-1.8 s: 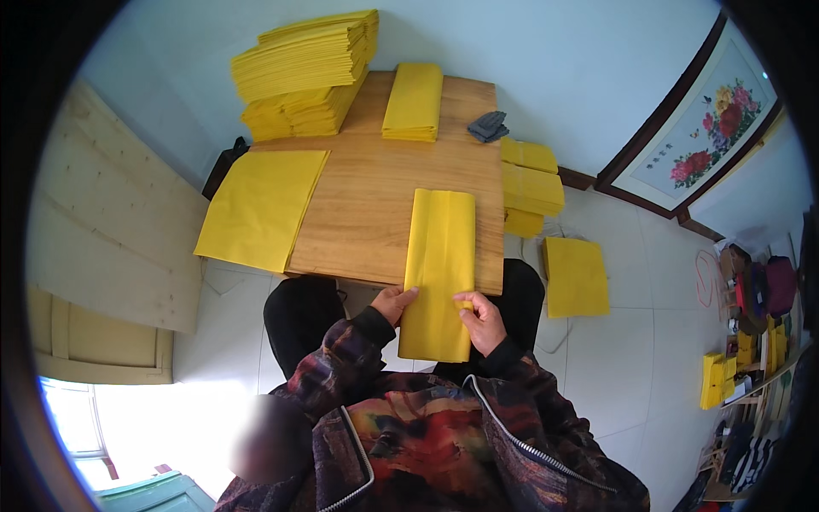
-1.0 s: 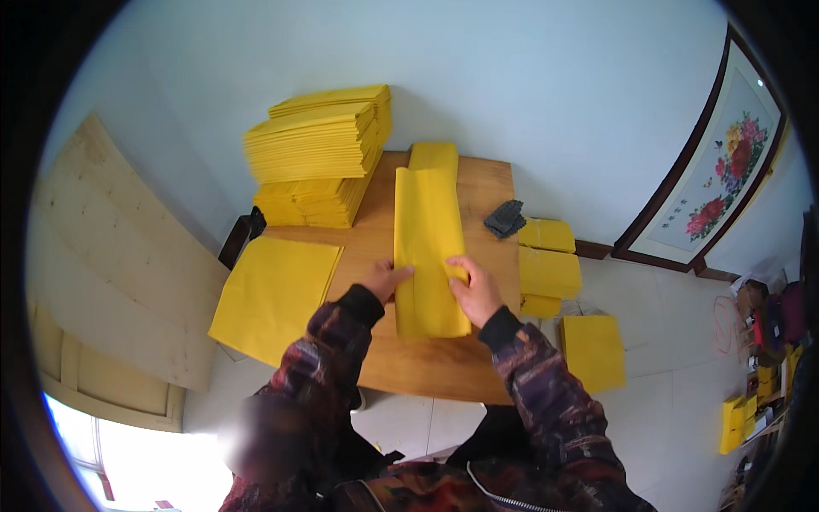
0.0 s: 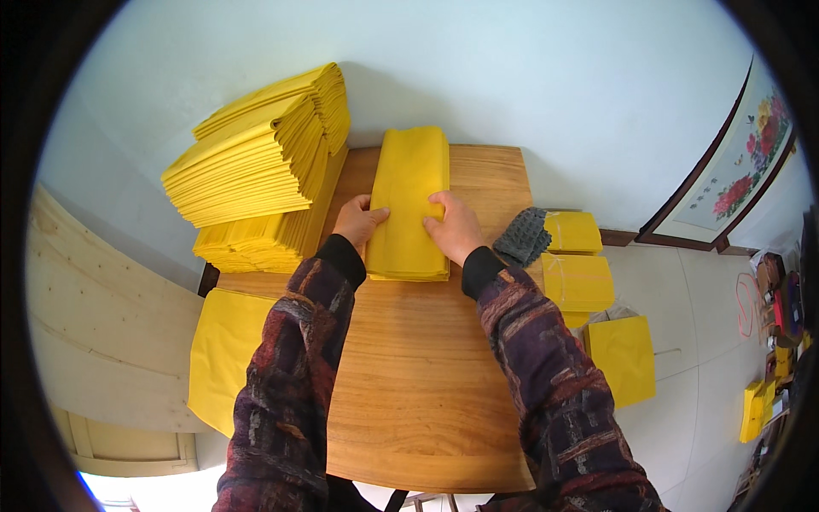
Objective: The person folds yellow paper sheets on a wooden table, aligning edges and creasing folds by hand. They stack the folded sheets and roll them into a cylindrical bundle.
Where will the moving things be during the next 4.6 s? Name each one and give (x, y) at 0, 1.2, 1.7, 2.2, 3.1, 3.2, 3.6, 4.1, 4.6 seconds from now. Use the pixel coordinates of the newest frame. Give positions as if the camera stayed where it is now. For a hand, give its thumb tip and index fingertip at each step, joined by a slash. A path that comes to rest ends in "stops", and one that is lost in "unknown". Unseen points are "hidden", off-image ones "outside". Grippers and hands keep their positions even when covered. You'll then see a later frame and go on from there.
thin stack of flat yellow sheets: (233, 355) (233, 355) (233, 355) (246, 370) (274, 373) (273, 379) (301, 350) (297, 361) (292, 367)
left hand: (388, 209)/(384, 200) (386, 206)/(385, 192) (334, 429)/(336, 408) (263, 430)/(263, 412) (329, 440)/(311, 413) (341, 446)/(322, 415) (235, 362)/(221, 344) (230, 325)/(230, 322) (233, 340)/(226, 331)
right hand: (427, 220)/(433, 201) (426, 223)/(441, 206) (426, 365)/(425, 352) (326, 455)/(317, 444) (411, 451)/(410, 441) (423, 451)/(420, 443) (369, 388)/(368, 366) (349, 371)/(351, 351) (361, 369)/(367, 346)

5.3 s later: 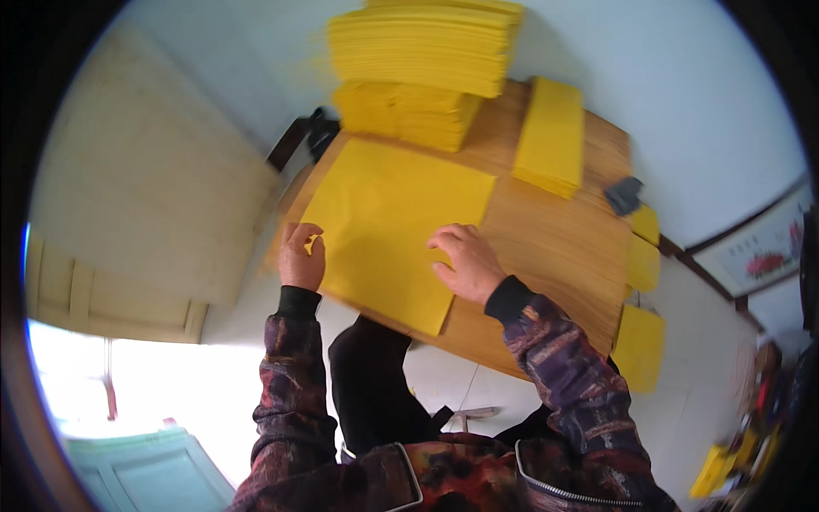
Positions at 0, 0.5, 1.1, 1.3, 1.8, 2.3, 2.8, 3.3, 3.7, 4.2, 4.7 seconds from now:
thin stack of flat yellow sheets: (394, 230) (382, 232) (391, 224) (393, 224) (398, 223) (389, 222) (386, 231) (385, 229) (385, 236) (378, 226) (378, 226)
left hand: (316, 240)/(317, 234) (353, 321)/(357, 301) (357, 327)/(359, 295) (358, 327)/(360, 294) (374, 330)/(374, 301) (406, 323)/(391, 293) (405, 329)/(389, 301) (395, 319)/(377, 298) (392, 321)/(379, 299) (361, 302)/(354, 285) (488, 346)/(507, 317)
right hand: (439, 263)/(433, 246) (425, 262)/(416, 252) (440, 245)/(436, 228) (435, 246)/(432, 229) (449, 180)/(455, 157) (444, 178)/(449, 153) (425, 203)/(425, 183) (414, 226)/(412, 202) (429, 199)/(430, 181) (488, 231)/(497, 209) (599, 404)/(599, 402)

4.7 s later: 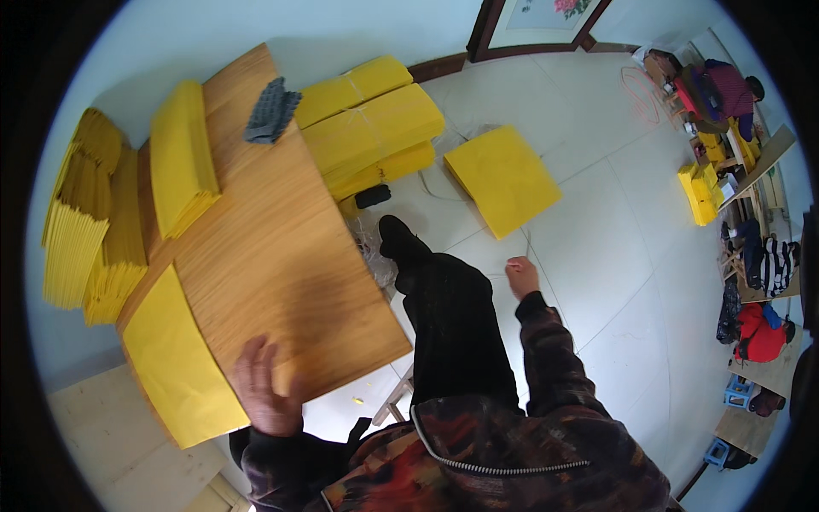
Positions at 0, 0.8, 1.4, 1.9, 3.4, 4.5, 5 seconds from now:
batch of wrinkled yellow sheets: (504, 179) (501, 174) (501, 172) (517, 167) (241, 332) (297, 267) (237, 285)
left hand: (293, 379)/(272, 350) (388, 407)/(368, 360) (390, 401)/(371, 355) (394, 396)/(366, 349) (241, 447)/(226, 405) (296, 416)/(307, 361) (237, 444)/(230, 411)
right hand: (507, 264)/(508, 262) (480, 212)/(486, 199) (487, 200)/(489, 195) (506, 191)/(506, 187) (164, 422)/(139, 364) (284, 406)/(207, 318) (139, 293)/(121, 254)

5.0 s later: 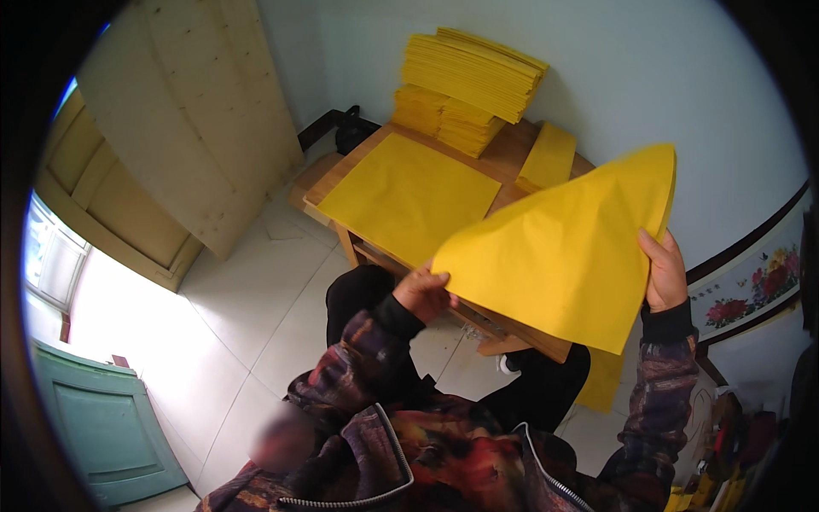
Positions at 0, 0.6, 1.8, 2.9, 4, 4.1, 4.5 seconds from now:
batch of wrinkled yellow sheets: (569, 250) (503, 234) (424, 181) (414, 199) stops
left hand: (442, 275)/(459, 262) (409, 215)/(440, 198) (314, 163)/(334, 142) (354, 176)/(355, 164) (343, 165)/(346, 154) stops
right hand: (642, 230)/(632, 210) (544, 233)/(544, 219) (513, 232)/(506, 206) (454, 257)/(464, 229) (450, 252)/(465, 223) (450, 252)/(466, 223) (444, 253)/(464, 230)

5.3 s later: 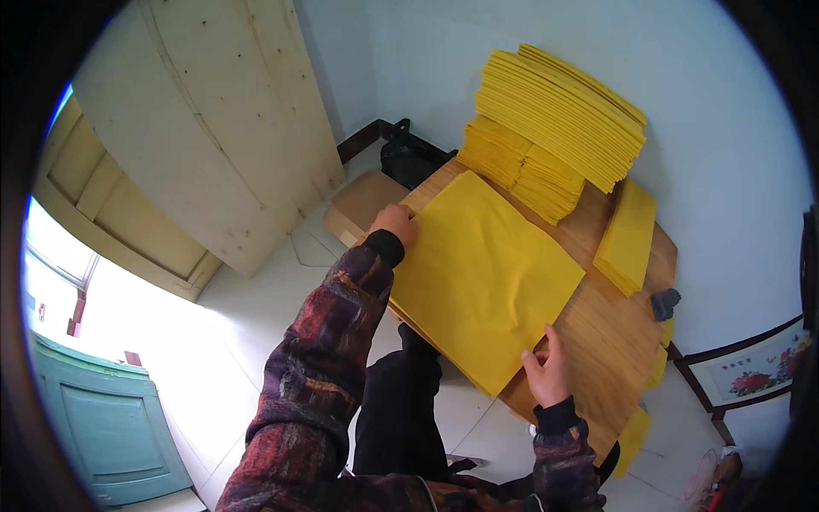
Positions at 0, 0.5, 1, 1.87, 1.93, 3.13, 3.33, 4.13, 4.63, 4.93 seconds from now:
batch of wrinkled yellow sheets: (484, 278) (478, 267) (470, 263) (470, 262) (470, 262) (455, 258) stops
left hand: (413, 225)/(413, 220) (401, 225)/(400, 220) (388, 231)/(387, 212) (423, 281)/(425, 240) (424, 269)/(421, 230) (409, 308)/(412, 298) (462, 445)/(467, 439) (462, 450)/(466, 438) (473, 446)/(476, 434) (477, 441)/(480, 428)
right hand: (524, 358)/(542, 334) (531, 327)/(547, 300) (529, 316)/(536, 302) (527, 321)/(535, 306) (527, 320)/(536, 305) (538, 316)/(544, 304) (536, 351)/(539, 340) (654, 304)/(655, 305) (597, 317)/(600, 314) (471, 340)/(476, 316)

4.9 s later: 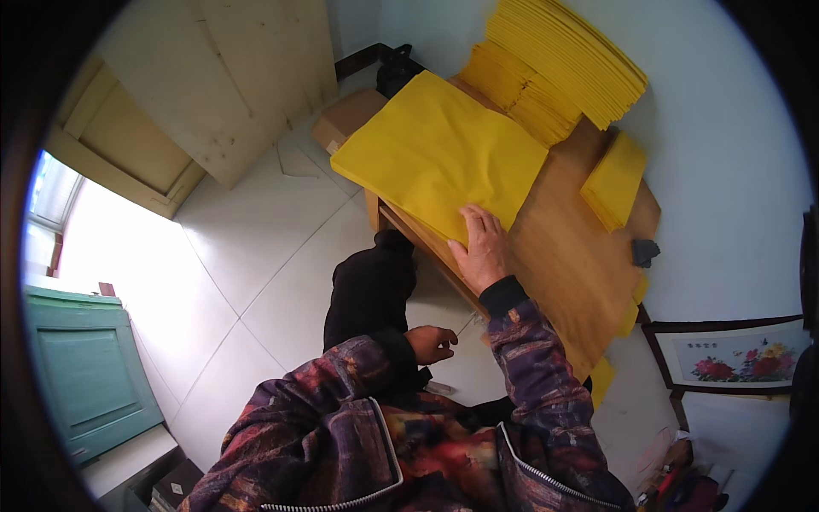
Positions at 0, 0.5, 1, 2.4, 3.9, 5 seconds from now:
batch of wrinkled yellow sheets: (442, 154) (440, 156) (442, 160) (443, 189) stops
left hand: (450, 356)/(453, 344) (455, 304)/(460, 295) (398, 226)/(423, 194) (407, 267)/(438, 245) (431, 246)/(439, 246) (430, 246)/(438, 245)
right hand: (455, 241)/(463, 215) (463, 232)/(469, 229) (478, 232)/(488, 206) (472, 292)/(470, 280) (471, 284)/(469, 277) (470, 283)/(473, 280)

